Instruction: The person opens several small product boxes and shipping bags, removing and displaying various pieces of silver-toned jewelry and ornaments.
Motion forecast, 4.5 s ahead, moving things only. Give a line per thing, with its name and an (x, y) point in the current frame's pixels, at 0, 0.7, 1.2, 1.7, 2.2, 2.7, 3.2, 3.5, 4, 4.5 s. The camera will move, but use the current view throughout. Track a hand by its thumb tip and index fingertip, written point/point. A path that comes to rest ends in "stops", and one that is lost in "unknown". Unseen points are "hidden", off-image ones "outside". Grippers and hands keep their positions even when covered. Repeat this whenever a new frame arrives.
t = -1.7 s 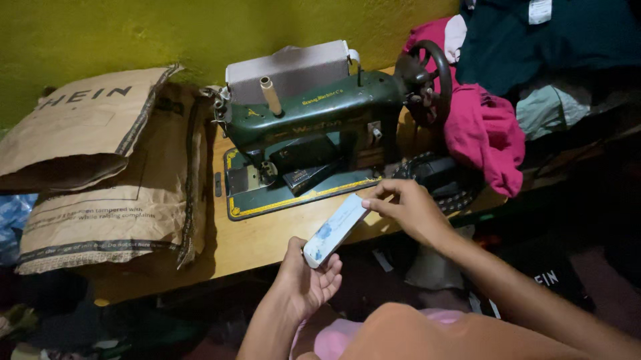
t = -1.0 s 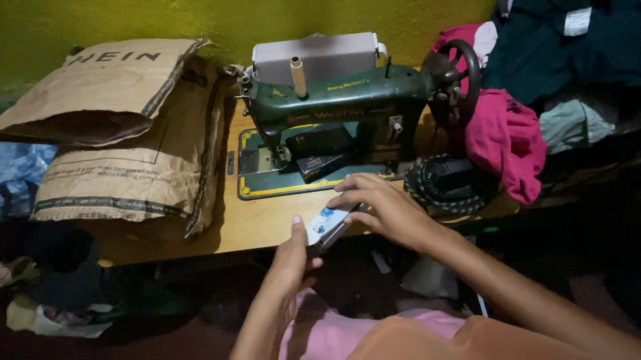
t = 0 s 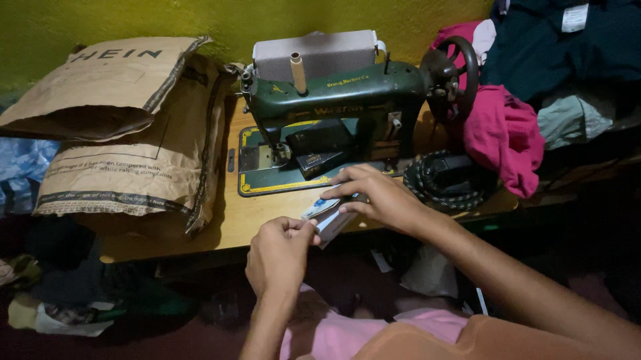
small light-blue printed box: (330, 217) (329, 216) (328, 215) (336, 211) (340, 211) (353, 220) (350, 192) (337, 199) (359, 194) (339, 190)
bright pink cloth: (504, 137) (504, 137) (504, 137) (504, 137) (504, 137) (504, 137) (496, 117) (566, 102) (507, 151) (399, 230)
left hand: (311, 221)/(307, 230) (309, 217)/(307, 231) (312, 228)/(306, 239) (313, 223)/(306, 233) (301, 221)/(311, 228) (327, 227)/(340, 231) (325, 196)/(334, 207) (318, 202)/(326, 213) (348, 193)/(337, 195) (358, 213)/(338, 185)
right hand: (342, 216)/(324, 195) (342, 214)/(323, 193) (342, 213)/(322, 195) (361, 186)/(353, 169) (367, 188)/(359, 181) (486, 144)/(493, 116) (486, 140)/(507, 99) (611, 108)/(603, 104) (571, 159)/(546, 151) (385, 246)/(401, 167)

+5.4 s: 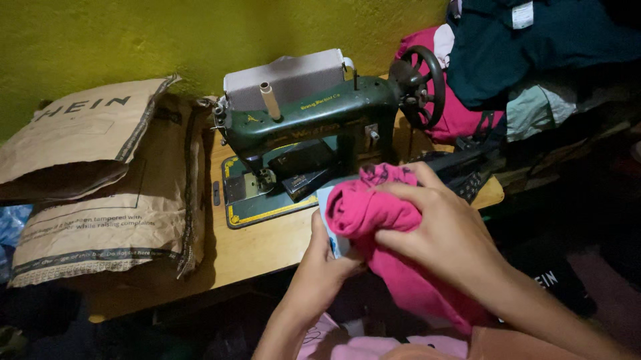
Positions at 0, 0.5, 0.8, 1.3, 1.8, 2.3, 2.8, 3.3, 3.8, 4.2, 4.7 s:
small light-blue printed box: (332, 218) (354, 231) (338, 243) (324, 264) (311, 276) (246, 288) (250, 244) (230, 222) (218, 188) (249, 202) (235, 187)
bright pink cloth: (396, 240) (417, 223) (421, 210) (379, 218) (389, 205) (274, 235) (349, 202) (318, 201) (343, 241) (366, 195) (373, 222)
left hand: (363, 254)/(341, 203) (359, 254)/(340, 214) (331, 257)/(323, 217) (328, 283)/(312, 233) (307, 312)/(286, 263) (284, 283)/(264, 244) (238, 281)/(246, 232) (210, 209)/(246, 207) (196, 194)/(236, 200) (227, 192)/(262, 207) (218, 182)/(249, 195)
right hand: (377, 238)/(380, 189) (398, 209)/(409, 171) (402, 192)/(411, 155) (374, 234)/(345, 195) (381, 215)/(355, 186) (308, 252)/(261, 222) (338, 197)/(325, 165) (316, 196)/(314, 164) (353, 224)/(344, 201) (380, 172)/(375, 162) (389, 206)/(381, 172)

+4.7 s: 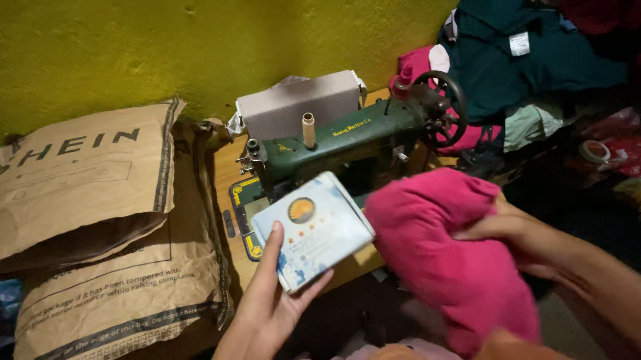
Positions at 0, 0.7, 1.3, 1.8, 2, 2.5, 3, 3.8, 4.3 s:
small light-blue printed box: (311, 231) (311, 222) (303, 236) (304, 256) (299, 268) (300, 289) (300, 289) (300, 289) (296, 264)
bright pink cloth: (449, 250) (401, 232) (441, 234) (432, 265) (437, 266) (444, 260) (439, 248) (440, 260) (428, 263)
left hand: (275, 223)/(300, 229) (304, 235)/(307, 233) (295, 244)/(301, 246) (300, 268)/(292, 271) (297, 283)/(292, 283) (247, 228)/(253, 229) outside/(427, 355) (267, 203)/(293, 199) (298, 264)/(253, 255)
right hand: (465, 234)/(438, 196) (394, 230)/(385, 193) (463, 211)/(443, 209) (451, 232)/(430, 230) (457, 232)/(434, 232) (464, 229)/(446, 227) (460, 223)/(442, 223) (457, 229)/(438, 230) (447, 234)/(430, 233)

